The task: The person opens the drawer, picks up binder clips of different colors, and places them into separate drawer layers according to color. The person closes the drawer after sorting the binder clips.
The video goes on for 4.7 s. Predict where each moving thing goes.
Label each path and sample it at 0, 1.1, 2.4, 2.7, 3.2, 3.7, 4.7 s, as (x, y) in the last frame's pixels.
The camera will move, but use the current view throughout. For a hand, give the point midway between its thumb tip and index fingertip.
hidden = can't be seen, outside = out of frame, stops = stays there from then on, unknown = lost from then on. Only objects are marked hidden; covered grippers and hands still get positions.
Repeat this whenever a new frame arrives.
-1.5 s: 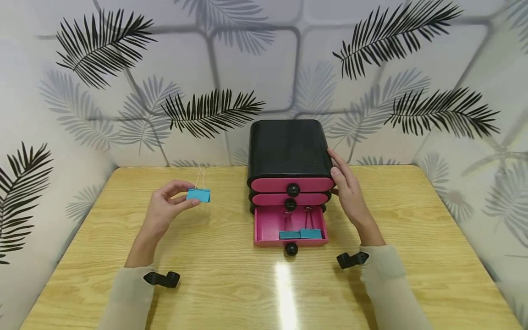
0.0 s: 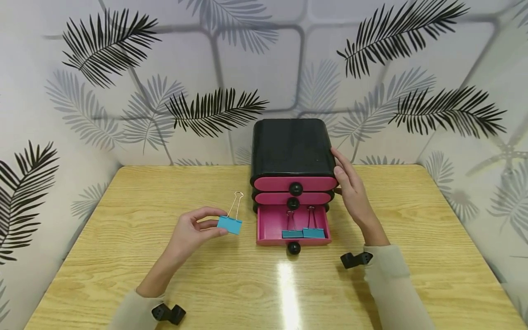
blue binder clip: (230, 225) (251, 234) (264, 227) (266, 229) (269, 231) (272, 230) (273, 232)
left hand: (231, 219) (250, 226) (263, 220) (266, 222) (269, 224) (271, 224) (267, 225)

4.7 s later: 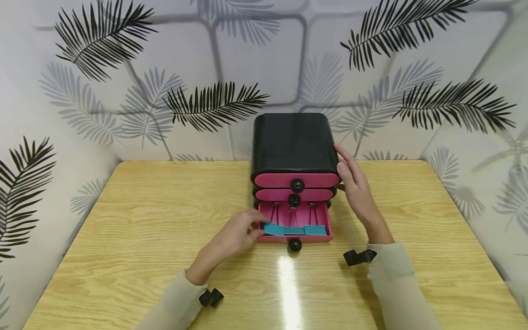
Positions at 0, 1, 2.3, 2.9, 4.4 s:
pink drawer with black knob: (295, 223) (295, 223) (295, 223) (293, 223) (293, 207)
left hand: (268, 222) (267, 224) (290, 243) (292, 238) (291, 207)

